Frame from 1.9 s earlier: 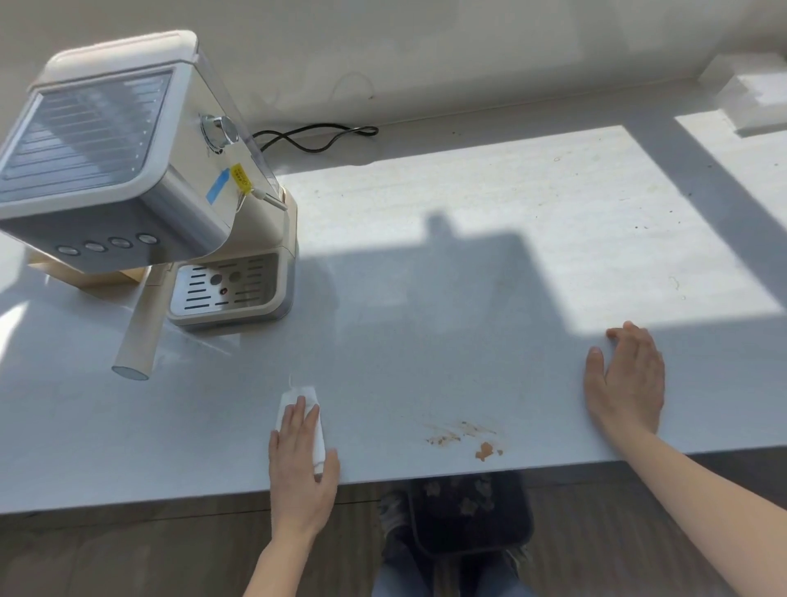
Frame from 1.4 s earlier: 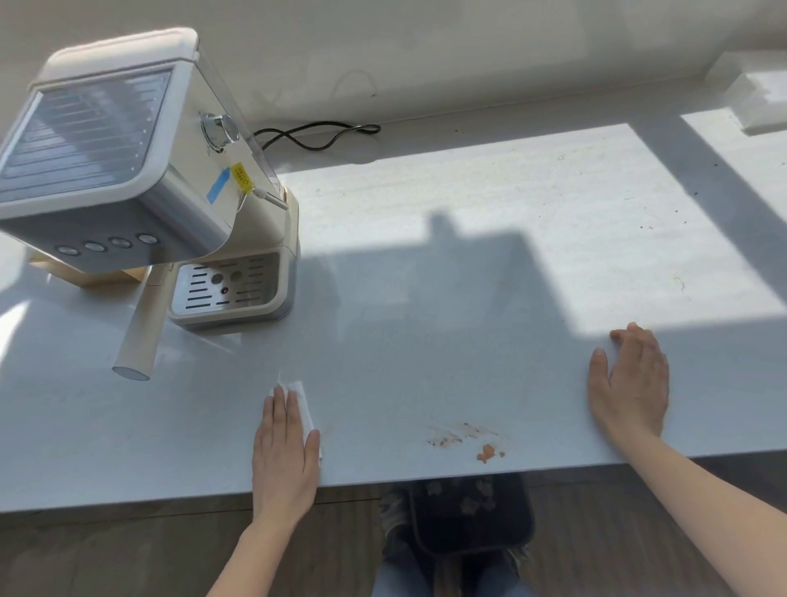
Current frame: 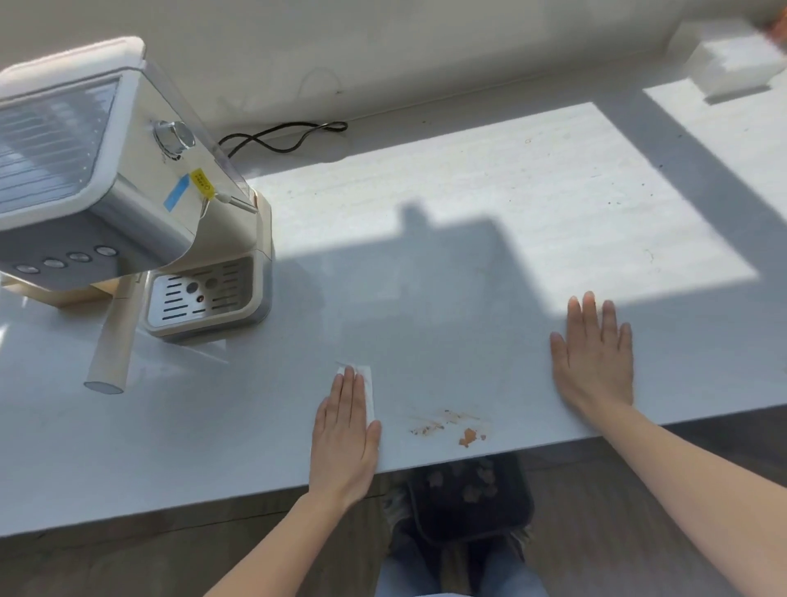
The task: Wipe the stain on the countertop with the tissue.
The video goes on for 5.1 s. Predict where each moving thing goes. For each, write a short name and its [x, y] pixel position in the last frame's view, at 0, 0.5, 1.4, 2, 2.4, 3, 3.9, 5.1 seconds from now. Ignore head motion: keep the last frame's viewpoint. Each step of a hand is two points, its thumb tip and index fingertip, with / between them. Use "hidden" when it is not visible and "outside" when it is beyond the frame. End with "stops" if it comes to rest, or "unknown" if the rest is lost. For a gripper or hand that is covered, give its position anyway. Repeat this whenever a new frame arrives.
white tissue: [362, 396] [454, 396] [469, 422] [463, 424] [473, 432] [490, 446] [501, 461] [458, 431]
left hand: [370, 417]/[351, 374] [467, 419]/[449, 371] [471, 439]/[470, 386] [460, 466]/[449, 413] [477, 459]/[469, 423] [491, 457]/[488, 446] [489, 462]/[487, 460] [398, 409]/[394, 369]
right hand: [560, 334]/[580, 301] [550, 337]/[575, 300] [473, 414]/[459, 386] [454, 450]/[455, 385] [477, 455]/[470, 407] [500, 447]/[492, 429] [504, 465]/[502, 456] [479, 455]/[468, 450]

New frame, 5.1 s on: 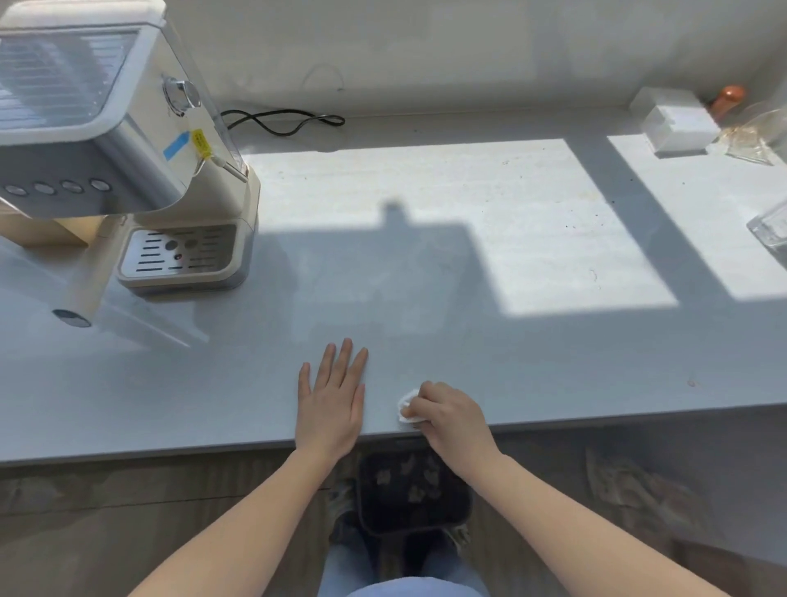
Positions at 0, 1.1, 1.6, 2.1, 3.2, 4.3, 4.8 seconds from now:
white tissue: [409, 406] [500, 361] [435, 315] [462, 280] [562, 374] [314, 396] [380, 430]
left hand: [357, 381]/[358, 344] [355, 370]/[359, 337] [340, 359]/[339, 328] [300, 344]/[304, 320] [374, 359]/[381, 329] [297, 350]/[309, 324] [321, 409]/[331, 391]
right hand: [425, 430]/[416, 423] [498, 363]/[496, 363] [438, 318]/[432, 313] [459, 278]/[458, 279] [554, 368]/[555, 373] [314, 398]/[312, 394] [379, 437]/[372, 431]

